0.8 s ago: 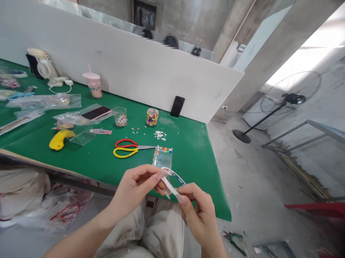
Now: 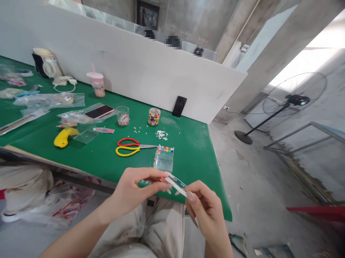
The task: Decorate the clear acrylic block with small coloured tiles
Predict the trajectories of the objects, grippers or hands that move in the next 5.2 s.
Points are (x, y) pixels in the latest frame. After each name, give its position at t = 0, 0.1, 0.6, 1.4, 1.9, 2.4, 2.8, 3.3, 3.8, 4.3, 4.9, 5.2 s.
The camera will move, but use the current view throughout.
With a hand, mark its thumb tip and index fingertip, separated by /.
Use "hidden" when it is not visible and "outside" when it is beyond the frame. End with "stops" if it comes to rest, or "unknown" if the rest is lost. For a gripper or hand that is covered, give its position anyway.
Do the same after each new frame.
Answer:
white double-sided tape roll: (177, 185) (177, 186) (178, 192) (179, 192) (179, 192) (179, 194) (179, 193) (172, 179) (185, 169) (182, 151) (181, 142) (181, 136)
left hand: (166, 185)/(170, 180) (164, 185)/(170, 181) (167, 195)/(171, 189) (168, 195)/(172, 192) (170, 195)/(172, 193) (168, 198)/(172, 193) (170, 187)/(175, 181) (163, 171)/(164, 158) (153, 149)/(157, 146) (164, 139)/(174, 131) (184, 115)/(178, 105) (182, 112)/(177, 107)
right hand: (185, 192)/(183, 203) (186, 194)/(184, 205) (186, 199)/(182, 209) (185, 200)/(182, 211) (185, 198)/(182, 210) (187, 198)/(183, 209) (185, 197)/(183, 209) (176, 190)/(170, 192) (198, 176)/(190, 184) (179, 153)/(179, 155) (184, 128)/(178, 114) (182, 123)/(178, 116)

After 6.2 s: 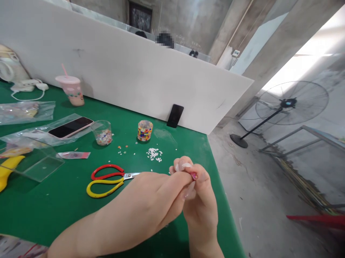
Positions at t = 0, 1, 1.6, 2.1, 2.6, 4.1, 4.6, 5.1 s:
small pink tile: (194, 176) (186, 174) (186, 173) (189, 174) (187, 174) (186, 173) (187, 172) hidden
left hand: (183, 189)/(184, 194) (176, 181)/(170, 198) (174, 180)/(172, 199) (177, 182)/(175, 198) (174, 181)/(174, 199) (174, 181)/(169, 199) (175, 179)/(170, 199) (150, 148)/(150, 159)
right hand: (196, 174)/(187, 175) (190, 171)/(180, 172) (191, 169)/(182, 176) (193, 170)/(183, 174) (191, 169)/(182, 173) (191, 168)/(182, 169) (188, 166)/(183, 166) (182, 163)/(179, 163)

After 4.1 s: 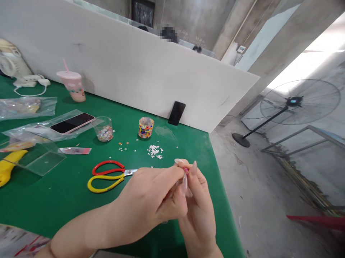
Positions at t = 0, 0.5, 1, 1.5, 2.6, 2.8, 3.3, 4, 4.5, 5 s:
left hand: (173, 178)/(168, 197) (174, 177)/(169, 197) (150, 145)/(150, 155) (153, 145)/(150, 145) (154, 143)/(150, 145) (154, 143)/(151, 145) (154, 143)/(151, 145) (155, 142)/(151, 145) (150, 134)/(145, 141) (156, 145)/(155, 143)
right hand: (192, 166)/(182, 167) (189, 164)/(183, 163) (183, 160)/(179, 161) (154, 186)/(151, 184) (160, 183)/(156, 177) (159, 178)/(156, 170) (152, 180)/(151, 177) (152, 181)/(151, 175) (175, 174)/(169, 165) (184, 176)/(188, 167)

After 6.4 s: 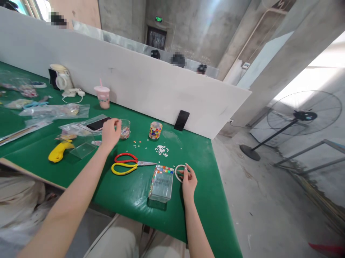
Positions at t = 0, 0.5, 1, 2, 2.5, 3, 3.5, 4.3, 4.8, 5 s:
clear plastic cup of tiles: (125, 129) (125, 130) (137, 138) (125, 132) (128, 134) (129, 130) (125, 132) stops
left hand: (124, 126)/(121, 122) (129, 127)/(127, 122) (141, 138)/(142, 134) (130, 130)/(127, 126) (134, 133)/(133, 129) (130, 124)/(128, 124) (126, 123)/(125, 122) (143, 139)/(142, 135) (134, 147)/(133, 144) unknown

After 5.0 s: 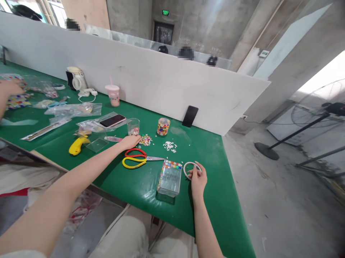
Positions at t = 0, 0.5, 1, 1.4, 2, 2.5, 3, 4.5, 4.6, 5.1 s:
white double-sided tape roll: (191, 170) (191, 170) (191, 171) (191, 171) (191, 171) (191, 171) (191, 171) (184, 197) (186, 194) (185, 203)
right hand: (194, 165)/(195, 163) (194, 165)/(195, 163) (195, 166)/(196, 164) (194, 166)/(195, 164) (194, 166)/(194, 165) (194, 166)/(195, 164) (195, 166)/(195, 163) (183, 216)/(182, 218) (186, 212)/(183, 214) (190, 223)/(184, 228)

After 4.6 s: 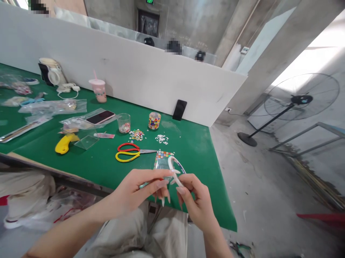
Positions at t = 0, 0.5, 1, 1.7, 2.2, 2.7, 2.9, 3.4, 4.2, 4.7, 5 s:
white double-sided tape roll: (177, 172) (176, 179) (173, 182) (171, 183) (171, 181) (173, 181) (174, 180) (177, 179) (177, 174) (191, 161) (186, 159)
left hand: (164, 184)/(177, 179) (162, 173)/(161, 179) (160, 166)/(157, 179) (161, 175)/(162, 178) (162, 176)/(163, 179) (166, 178)/(168, 181) (166, 171)/(168, 180) (170, 176)/(167, 178) (163, 158)/(158, 150) (159, 151)/(160, 146) (170, 148)/(177, 142)
right hand: (177, 186)/(175, 189) (180, 192)/(176, 197) (179, 192)/(175, 199) (171, 194)/(170, 199) (170, 194)/(169, 199) (172, 191)/(170, 197) (174, 189)/(170, 195) (172, 192)/(170, 197) (173, 192)/(168, 189) (186, 165)/(182, 165) (186, 157)/(181, 152)

